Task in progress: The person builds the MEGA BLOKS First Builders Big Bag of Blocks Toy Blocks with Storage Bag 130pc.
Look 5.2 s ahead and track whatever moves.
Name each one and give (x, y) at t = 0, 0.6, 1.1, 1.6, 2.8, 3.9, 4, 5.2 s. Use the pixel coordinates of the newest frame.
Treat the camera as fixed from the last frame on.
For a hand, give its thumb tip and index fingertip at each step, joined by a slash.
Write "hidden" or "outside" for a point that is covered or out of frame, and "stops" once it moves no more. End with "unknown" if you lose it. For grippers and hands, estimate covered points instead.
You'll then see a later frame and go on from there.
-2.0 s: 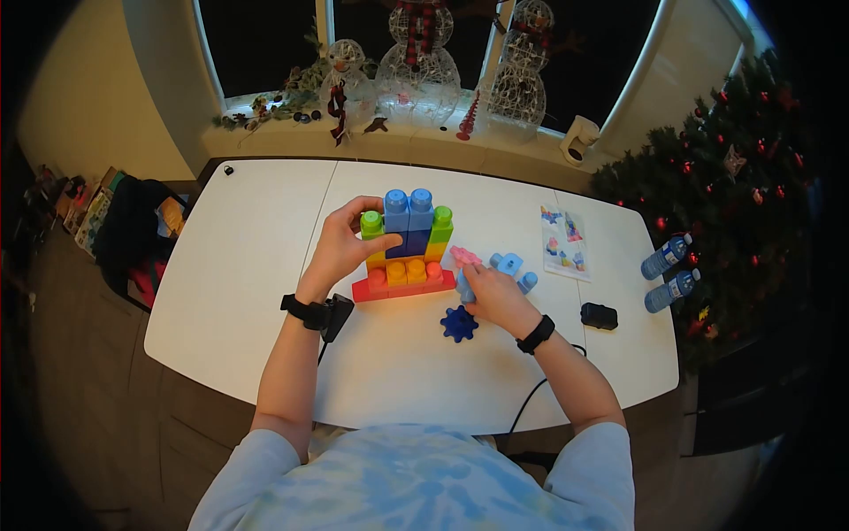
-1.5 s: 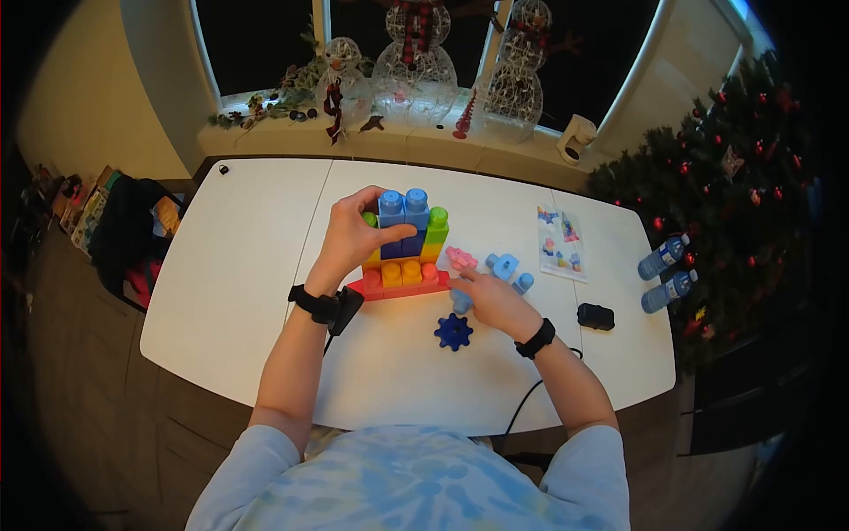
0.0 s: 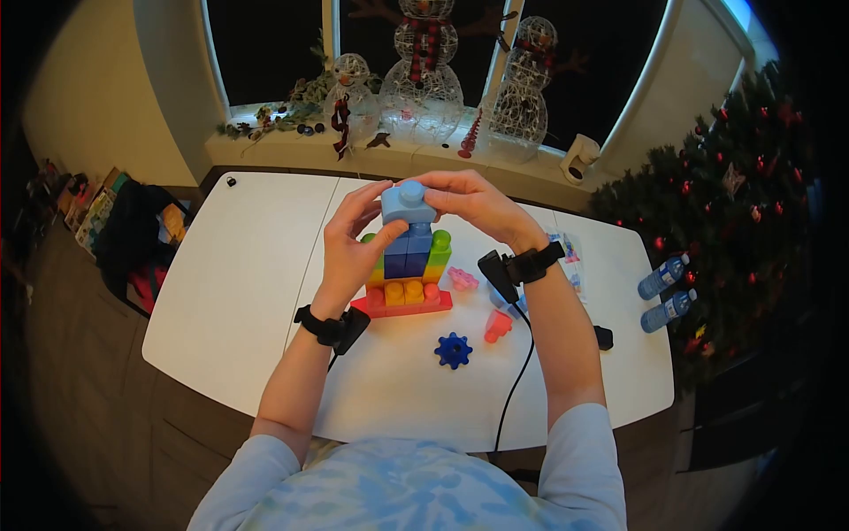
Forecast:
multicolored block tower on red base: (405, 272) (405, 270) (407, 273) (405, 272) (405, 274) (395, 241) stops
wide rounded light blue block: (409, 204) (409, 215) (409, 216) (410, 218) (407, 221) (394, 181) stops
small light blue single-stud block: (522, 305) (522, 305) (522, 305) (532, 286) (412, 190) (394, 150) (402, 151) (402, 151)
light blue gear-holder block: (497, 295) (497, 295) (497, 295) (497, 295) (497, 295) (502, 288) (503, 289) (474, 273)
dark blue gear: (454, 350) (454, 350) (454, 350) (454, 350) (454, 350) (454, 350) (454, 350) (449, 286)
left hand: (407, 226)/(390, 181) (401, 232)/(390, 199) (401, 233)/(391, 201) (406, 235)/(393, 196) (410, 238)/(400, 204) (379, 231)/(364, 197) (377, 228)/(354, 197) (451, 292)/(449, 265)
right hand: (422, 192)/(401, 186) (416, 229)/(412, 196) (496, 221)/(499, 188) (526, 291)/(530, 272) (415, 208)/(398, 167) (500, 291)/(501, 266) (500, 291)/(502, 268) (469, 292)/(473, 245)

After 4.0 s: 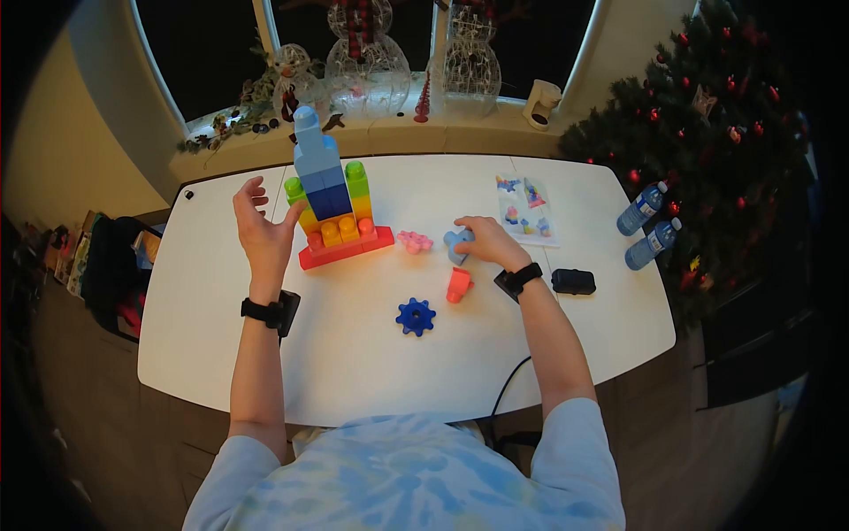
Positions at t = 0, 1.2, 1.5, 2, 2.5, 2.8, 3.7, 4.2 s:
light blue gear-holder block: (458, 244) (404, 231) (396, 236) (392, 235) (369, 264) (371, 267) (397, 277) hidden
dark blue gear: (415, 316) (382, 249) (375, 253) (368, 248) (348, 271) (347, 269) (388, 264) (388, 264)
pink gear: (415, 242) (415, 242) (415, 242) (415, 242) (415, 242) (415, 242) (432, 241) (434, 285)
coral red gear-holder block: (459, 284) (459, 284) (459, 284) (459, 284) (459, 284) (459, 284) (468, 283) (452, 254)
left hand: (309, 205)/(280, 180) (383, 255)/(385, 228) (381, 260)/(384, 231) (378, 257)/(381, 227) (369, 276)/(362, 247) (368, 282)/(351, 253) (427, 235)/(427, 231) (419, 283)/(421, 273)
right hand: (457, 248)/(457, 223) (406, 252)/(400, 202) (401, 256)/(397, 202) (394, 257)/(395, 202) (371, 280)/(369, 232) (433, 280)/(429, 245) (463, 292)/(478, 273) (443, 259)/(447, 227)

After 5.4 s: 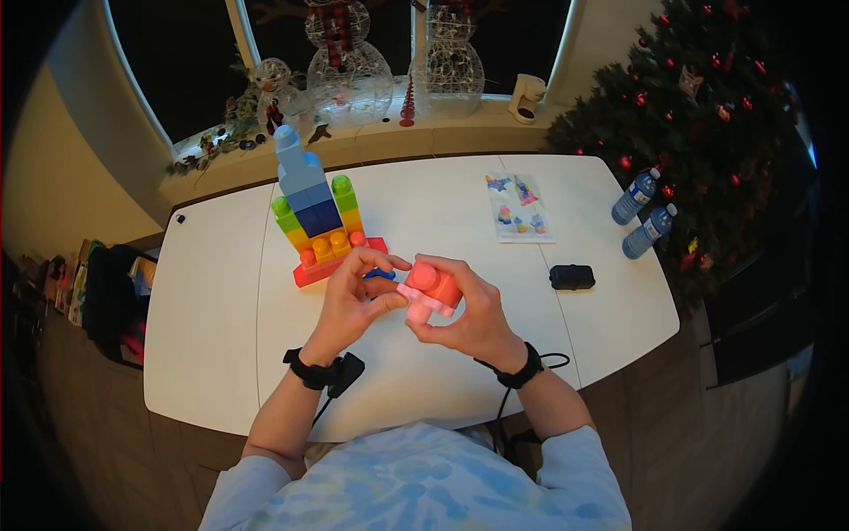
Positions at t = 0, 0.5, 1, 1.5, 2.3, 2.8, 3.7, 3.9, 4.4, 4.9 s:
light blue gear-holder block: hidden hidden hidden (370, 294) (310, 248) (315, 237) stops
dark blue gear: (379, 276) (375, 281) (369, 295) (357, 309) (303, 262) (308, 251) (313, 256) stops
pink gear: (424, 303) (436, 279) (420, 302) (408, 312) (408, 312) (410, 312) (350, 244) stops
coral red gear-holder block: (435, 283) (440, 263) (415, 286) (398, 297) (402, 297) (404, 296) (336, 227) stops
left hand: (401, 292)/(394, 265) (385, 297)/(370, 257) (375, 304)/(362, 273) (365, 328)/(349, 288) (316, 273)/(292, 231) (317, 262)/(298, 225) (326, 273)/(304, 228) stops
right hand: (412, 316)/(426, 254) (430, 287)/(441, 240) (417, 303)/(415, 276) (410, 320)/(401, 291) (410, 321)/(401, 288) (412, 322)/(403, 284) (350, 251)/(345, 209) (351, 251)/(344, 210) (350, 244)/(337, 213) (343, 242)/(341, 214)

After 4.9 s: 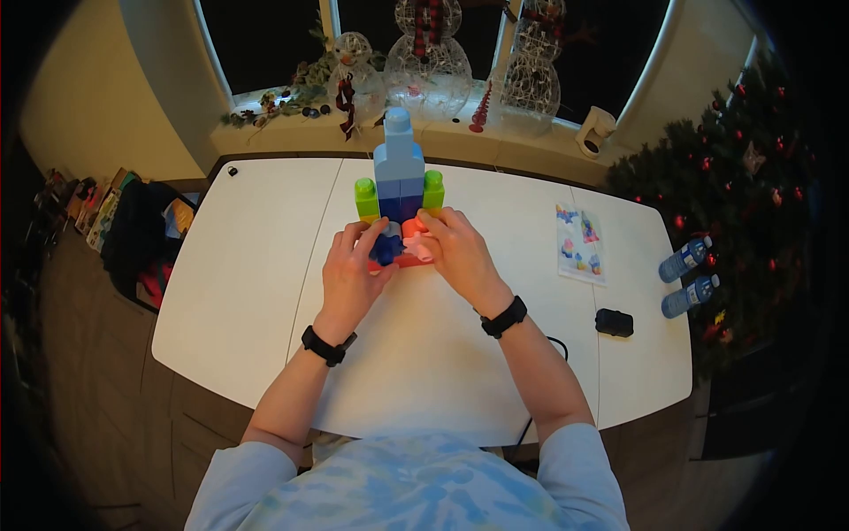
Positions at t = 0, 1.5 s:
left hand: (392, 265)/(384, 219) (336, 339)/(324, 313)
right hand: (420, 241)/(425, 212) (509, 340)/(525, 329)

